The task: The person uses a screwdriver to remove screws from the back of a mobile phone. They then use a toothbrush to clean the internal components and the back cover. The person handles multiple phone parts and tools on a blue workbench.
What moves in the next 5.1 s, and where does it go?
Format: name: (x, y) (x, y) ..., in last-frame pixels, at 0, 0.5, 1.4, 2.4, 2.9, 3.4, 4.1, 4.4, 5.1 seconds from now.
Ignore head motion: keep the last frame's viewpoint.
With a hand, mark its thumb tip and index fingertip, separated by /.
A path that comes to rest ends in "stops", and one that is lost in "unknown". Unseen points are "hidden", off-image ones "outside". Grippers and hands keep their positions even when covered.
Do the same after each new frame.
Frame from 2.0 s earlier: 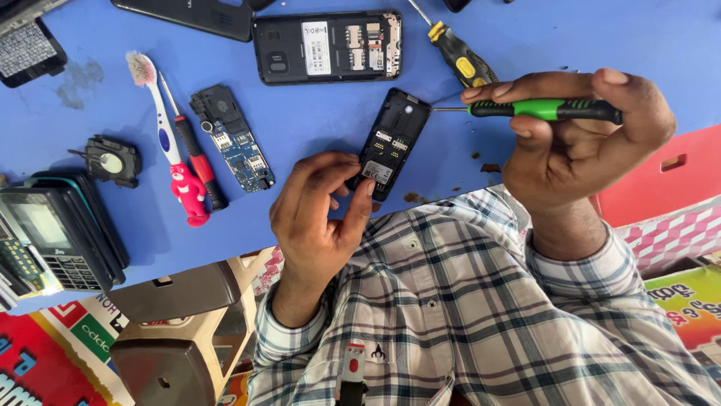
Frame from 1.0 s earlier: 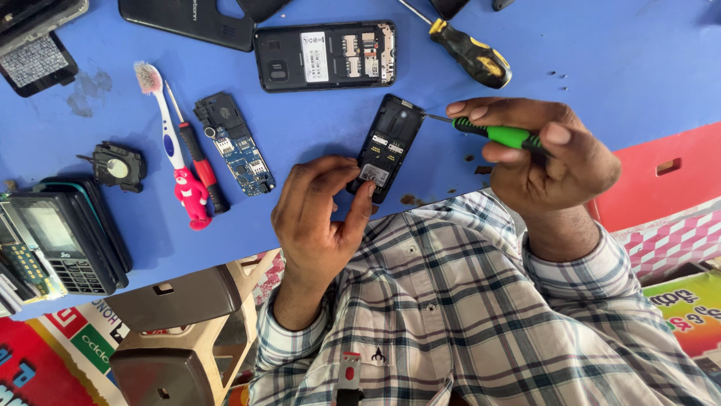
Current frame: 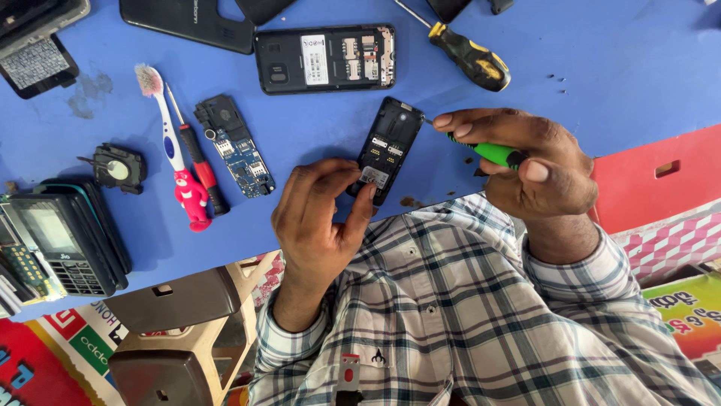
left hand: (372, 183)/(354, 173) (373, 183)/(355, 173) (402, 192)/(367, 158) stops
right hand: (494, 143)/(523, 144) (463, 151)/(505, 171) (460, 168)/(494, 183) (466, 174)/(493, 191) (466, 153)/(495, 180) (474, 149)/(501, 176) (479, 148)/(504, 177) (479, 148)/(506, 175) (474, 149)/(515, 153)

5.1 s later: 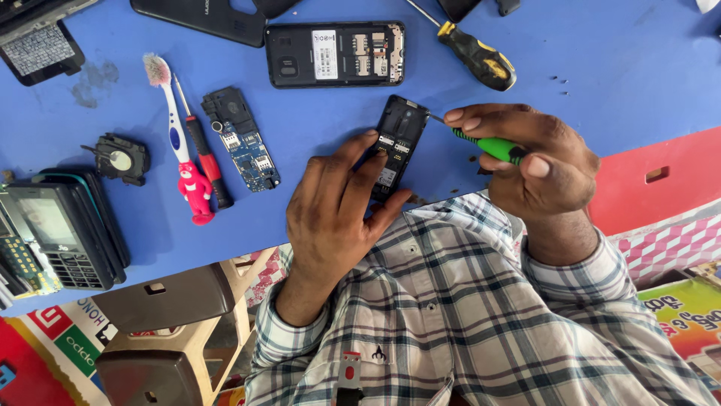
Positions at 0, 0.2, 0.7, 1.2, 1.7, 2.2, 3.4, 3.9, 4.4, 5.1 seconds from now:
green and black screwdriver: (487, 143) (476, 139) (466, 131) (460, 129) (468, 126) (454, 130) (511, 121) (504, 123) (490, 136) (471, 144)
right hand: (484, 145)/(532, 146) (461, 141)/(503, 140) (435, 153)/(477, 123) (432, 140)/(466, 120) (432, 125)/(485, 101) (416, 139)/(434, 126) (490, 135)/(578, 103) (488, 132)/(571, 100) (474, 147)/(534, 133) (473, 126)/(490, 150)

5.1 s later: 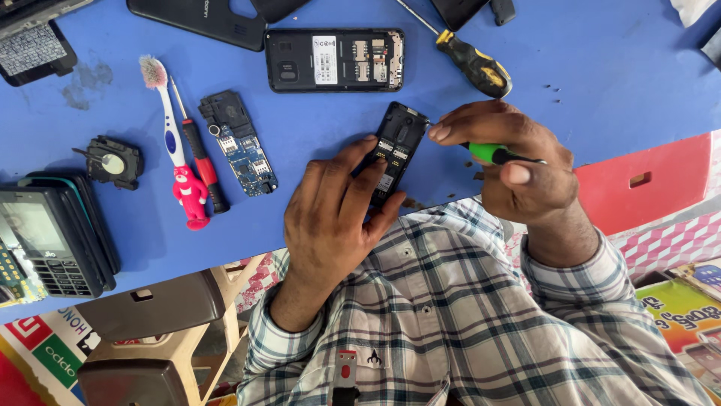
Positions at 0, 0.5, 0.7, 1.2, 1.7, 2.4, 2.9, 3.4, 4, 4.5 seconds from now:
green and black screwdriver: (480, 151) (467, 162) (465, 164) (466, 155) (463, 146) (466, 165) (474, 152) (467, 146) (453, 151) (464, 138)
right hand: (479, 133)/(505, 157) (453, 195)/(456, 183) (439, 186)/(448, 189) (431, 171)/(454, 172) (424, 159)/(448, 155) (449, 204)/(450, 185) (455, 156)/(469, 166) (472, 165)/(469, 161) (437, 200)/(427, 185) (437, 155)/(454, 150)

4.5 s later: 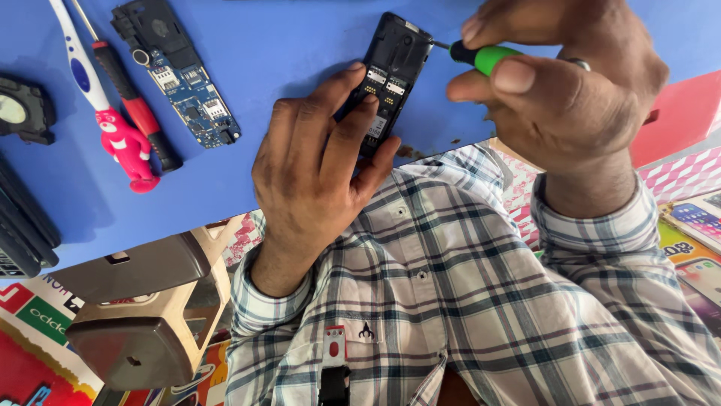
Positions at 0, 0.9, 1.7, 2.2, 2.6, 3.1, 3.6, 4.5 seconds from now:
green and black screwdriver: (491, 60) (474, 48) (568, 58) (541, 63) (558, 62) (537, 56) (524, 51) (505, 43)
small black phone with open back: (383, 90) (386, 90) (394, 106) (397, 120) (401, 120) (394, 120) (416, 102) (406, 91)
left hand: (393, 131)/(364, 100) (395, 134)/(367, 106) (406, 142)/(380, 118) (412, 143)/(392, 118) (419, 141)/(394, 116) (417, 139)/(390, 106) (426, 142)/(402, 116) (415, 141)/(388, 107)
right hand: (449, 91)/(483, 73) (434, 84)/(468, 38) (509, 71)/(555, 65) (502, 83)/(530, 72) (516, 90)/(543, 78) (504, 67)/(541, 91) (518, 39)/(528, 54) (589, 48)/(568, 40)

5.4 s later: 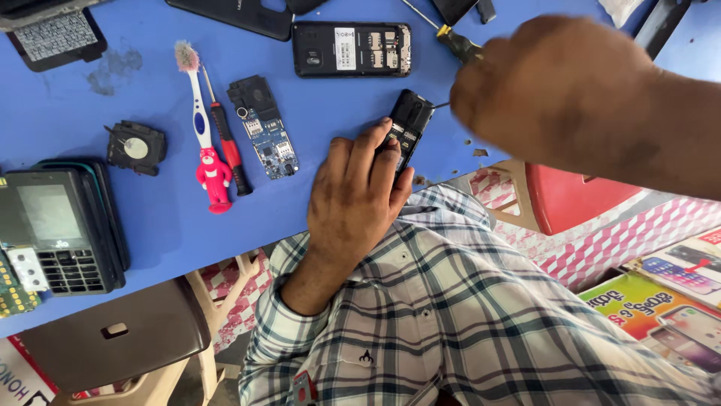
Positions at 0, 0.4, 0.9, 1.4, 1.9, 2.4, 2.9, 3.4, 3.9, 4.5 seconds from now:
green and black screwdriver: (448, 104) (447, 103) (446, 103) hidden hidden hidden hidden (492, 86) (473, 52) (447, 6)
small black phone with open back: (401, 135) (402, 135) (404, 135) (406, 134) (406, 131) (404, 129) (403, 130) (400, 123) (415, 123) (400, 174)
left hand: (408, 170)/(390, 142) (408, 169)/(391, 144) (407, 171)/(393, 150) (409, 171)/(395, 148) (410, 169)/(396, 148) (408, 167)/(392, 144) (409, 168)/(390, 141) (402, 152)/(388, 138) (420, 164)/(406, 139) (408, 202)/(390, 181)
right hand: (510, 112)/(490, 95) (504, 113)/(489, 102) (486, 104)/(489, 97) (504, 118)/(495, 108) (493, 124)/(467, 106) (497, 124)/(490, 124) (497, 106)/(491, 89) (490, 100)/(498, 97) (481, 125)/(477, 124) (448, 47)/(442, 25)

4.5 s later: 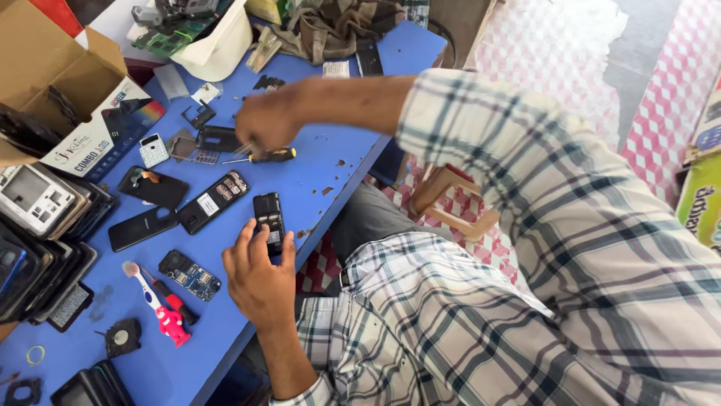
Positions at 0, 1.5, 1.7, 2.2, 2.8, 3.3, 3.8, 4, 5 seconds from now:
green and black screwdriver: (247, 143) (338, 131) (341, 123) (338, 128) (331, 132) (317, 128) (316, 141) (309, 141) (282, 139)
small black phone with open back: (269, 223) (267, 197) (264, 198) (265, 197) (262, 202) stops
left hand: (289, 236)/(266, 230) (289, 212)/(249, 204) (284, 209)/(247, 205) (274, 207)/(252, 204) (258, 220)/(253, 208) (263, 212)/(254, 204) (266, 215)/(248, 208) stops
right hand: (260, 156)/(255, 150) (322, 141)/(323, 127) (326, 133)/(328, 130) (329, 132)/(330, 130) (327, 136)/(326, 118) (307, 135)/(309, 140) (306, 148)/(308, 139) (299, 147)/(301, 135) (284, 152)/(274, 115)

